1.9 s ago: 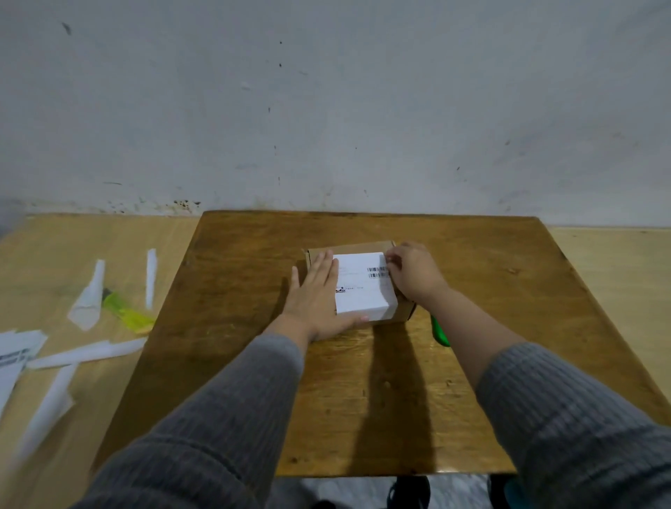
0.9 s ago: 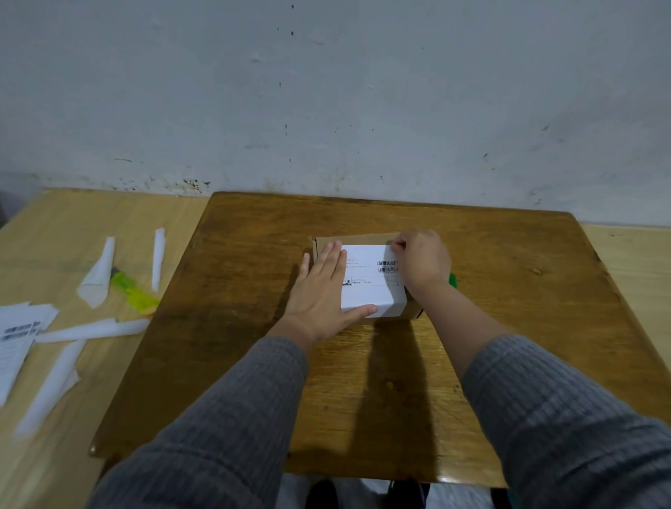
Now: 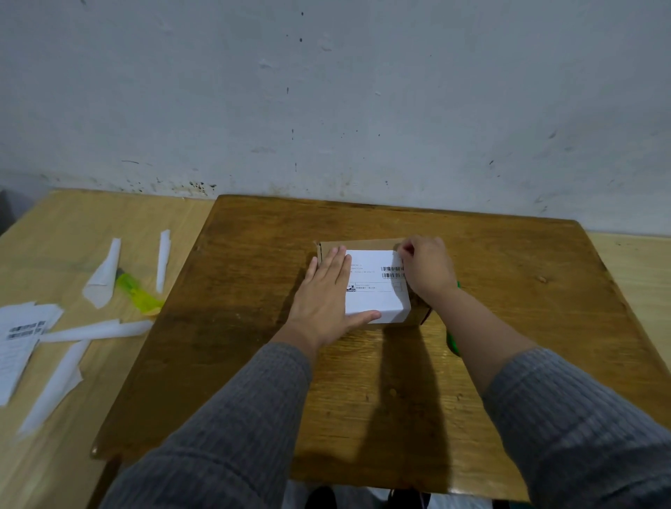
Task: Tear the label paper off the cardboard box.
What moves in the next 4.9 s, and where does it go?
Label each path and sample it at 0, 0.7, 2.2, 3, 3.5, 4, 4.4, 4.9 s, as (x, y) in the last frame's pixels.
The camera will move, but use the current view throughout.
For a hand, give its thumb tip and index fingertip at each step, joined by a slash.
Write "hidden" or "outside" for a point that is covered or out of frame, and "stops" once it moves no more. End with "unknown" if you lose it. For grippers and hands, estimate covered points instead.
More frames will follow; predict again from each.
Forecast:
small brown cardboard box: (372, 282) (373, 284) (389, 291) (388, 288) (387, 292) (387, 288) (390, 286) (395, 286)
white paper label: (376, 284) (377, 287) (389, 294) (388, 300) (389, 301) (394, 306) stops
left hand: (378, 308)/(347, 248) (378, 310)/(349, 248) (379, 333)/(359, 242) (371, 331)/(355, 243) (374, 330)/(363, 251) (378, 321)/(361, 252) (379, 318)/(362, 249) (384, 314)/(378, 258)
right hand: (403, 246)/(401, 247) (401, 247)/(397, 252) (406, 255)/(401, 254) (376, 262)/(373, 268) (387, 266)/(380, 263) (386, 272)/(389, 270) (400, 274)/(396, 276) (402, 271)/(399, 270)

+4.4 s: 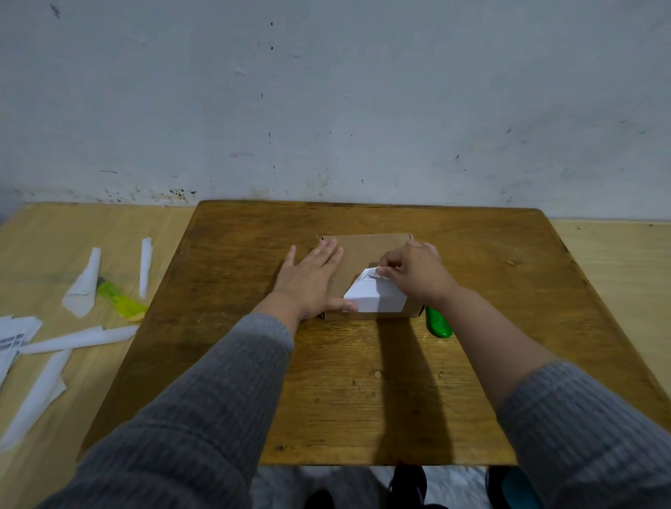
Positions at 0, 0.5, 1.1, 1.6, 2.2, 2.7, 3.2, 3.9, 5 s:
small brown cardboard box: (369, 275) (371, 274) (373, 274) (372, 273) (372, 272) (374, 270) (367, 268) (368, 257) (363, 250)
white paper label: (376, 293) (379, 291) (380, 293) (383, 293) (370, 295) (371, 298) (376, 297) (382, 289) (411, 262)
left hand: (360, 305)/(341, 242) (365, 301)/(356, 250) (363, 296)/(353, 249) (362, 290)/(354, 251) (350, 276)/(354, 251) (352, 278)/(355, 252) (356, 297)/(360, 261) (365, 294)/(364, 253) (385, 280)/(376, 239)
right hand: (377, 262)/(374, 265) (379, 259)/(376, 258) (381, 265)/(374, 264) (386, 264)/(386, 266) (384, 268)/(367, 266) (382, 279)/(374, 276) (383, 277)/(382, 275) (400, 272)/(394, 271) (426, 259)/(425, 261)

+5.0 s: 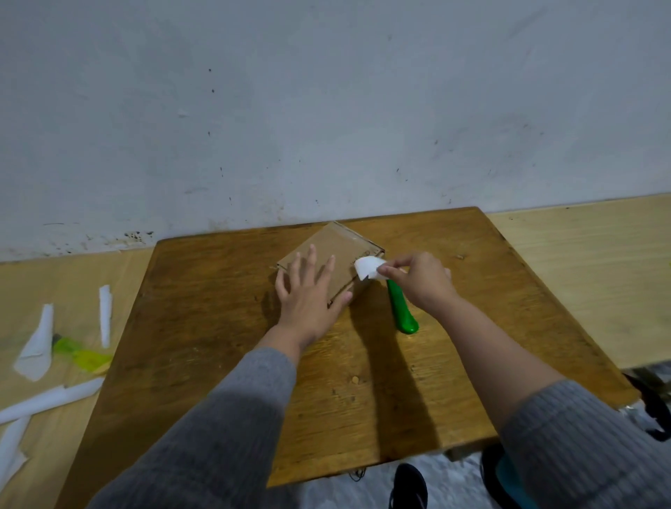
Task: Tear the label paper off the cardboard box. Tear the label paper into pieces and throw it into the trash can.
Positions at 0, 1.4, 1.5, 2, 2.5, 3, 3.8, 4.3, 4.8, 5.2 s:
small brown cardboard box: (329, 267) (315, 265) stops
white paper label: (369, 268) outside outside outside outside outside outside outside outside outside
left hand: (348, 288)/(335, 252) outside outside outside outside outside outside outside outside outside
right hand: (381, 263)/(381, 265) outside outside outside outside outside outside outside outside outside

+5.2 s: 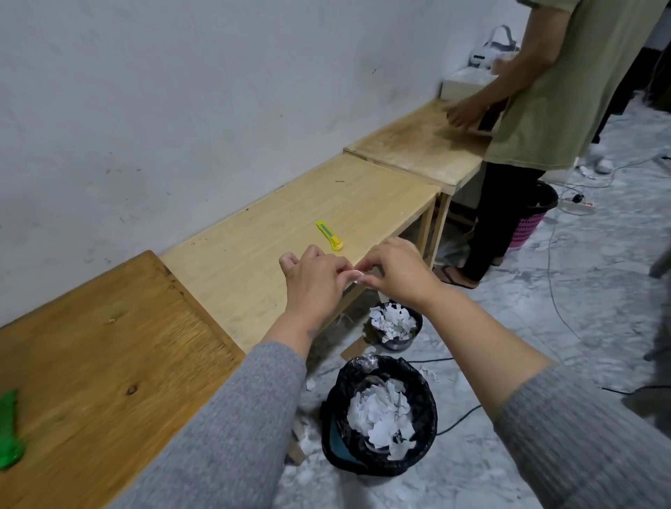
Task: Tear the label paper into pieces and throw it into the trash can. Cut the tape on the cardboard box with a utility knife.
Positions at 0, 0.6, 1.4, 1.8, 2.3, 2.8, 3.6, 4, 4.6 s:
white paper label: (356, 278) (384, 362) hidden hidden hidden hidden hidden hidden hidden
green utility knife: (8, 430) (8, 430) (8, 430) (8, 430) (8, 430) outside outside outside outside
left hand: (360, 264)/(354, 269) (386, 355)/(384, 355) (365, 346)/(369, 354) (233, 302)/(241, 302) outside outside outside stops
right hand: (352, 276)/(354, 268) (389, 360)/(388, 358) (385, 343)/(383, 347) (257, 294)/(258, 296) (6, 371)/(18, 371) outside outside outside outside

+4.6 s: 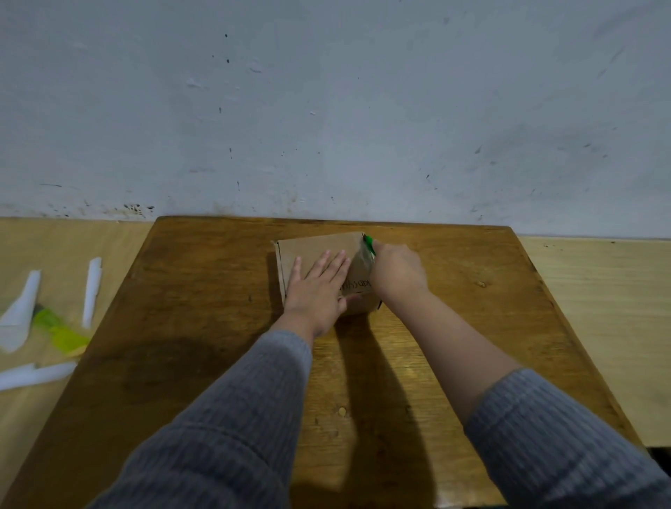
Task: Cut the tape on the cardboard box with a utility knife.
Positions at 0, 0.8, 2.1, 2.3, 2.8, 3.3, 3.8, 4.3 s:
small brown cardboard box: (327, 275) (328, 275) (336, 269) (340, 269) (347, 272) (346, 270) (352, 274) (353, 273)
green utility knife: (371, 247) (393, 291) (393, 240) (384, 224) (381, 245) (394, 252) (404, 261) (394, 291)
left hand: (349, 290)/(349, 252) (360, 291)/(348, 253) (357, 248)/(342, 221) (351, 253)/(333, 225) (343, 269)/(322, 241) (333, 268)/(336, 246) (345, 275)/(346, 252) (338, 274)/(349, 252)
right hand: (381, 267)/(377, 247) (401, 306)/(395, 277) (386, 250)/(398, 226) (380, 237)/(384, 210) (383, 256)/(387, 231) (396, 265)/(397, 238) (409, 280)/(406, 246) (410, 305)/(396, 279)

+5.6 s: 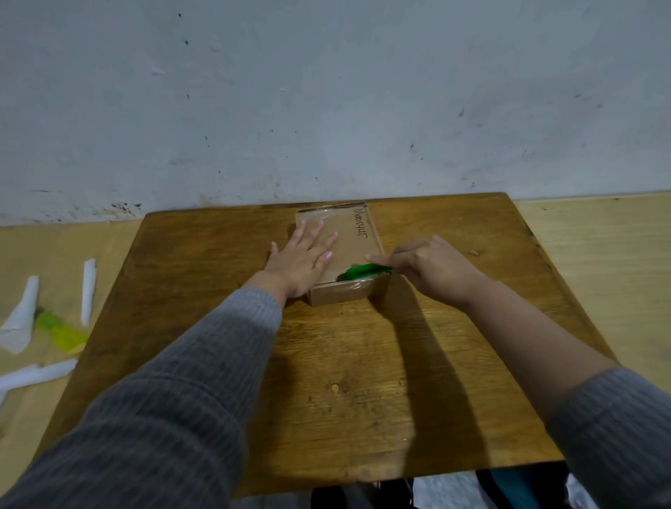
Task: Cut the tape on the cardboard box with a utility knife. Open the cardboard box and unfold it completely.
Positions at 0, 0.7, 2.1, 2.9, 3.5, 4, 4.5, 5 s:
small brown cardboard box: (340, 253) (343, 253) (341, 251) (340, 250) (353, 242) (348, 298) (347, 329) (348, 328)
green utility knife: (369, 271) (391, 266) (451, 244) (451, 259) stops
left hand: (331, 251)/(336, 230) (340, 253)/(339, 229) (347, 252)/(340, 226) (370, 261)/(335, 224) (330, 258)/(330, 230) (347, 338)/(299, 263) (343, 376)/(284, 298) (340, 373)/(283, 298)
right hand: (397, 268)/(365, 253) (411, 265)/(388, 255) (461, 258)/(460, 239) (372, 222)/(372, 206) (393, 218)/(394, 206) (399, 296)/(405, 272) (367, 348)/(361, 311) (349, 358)/(338, 336)

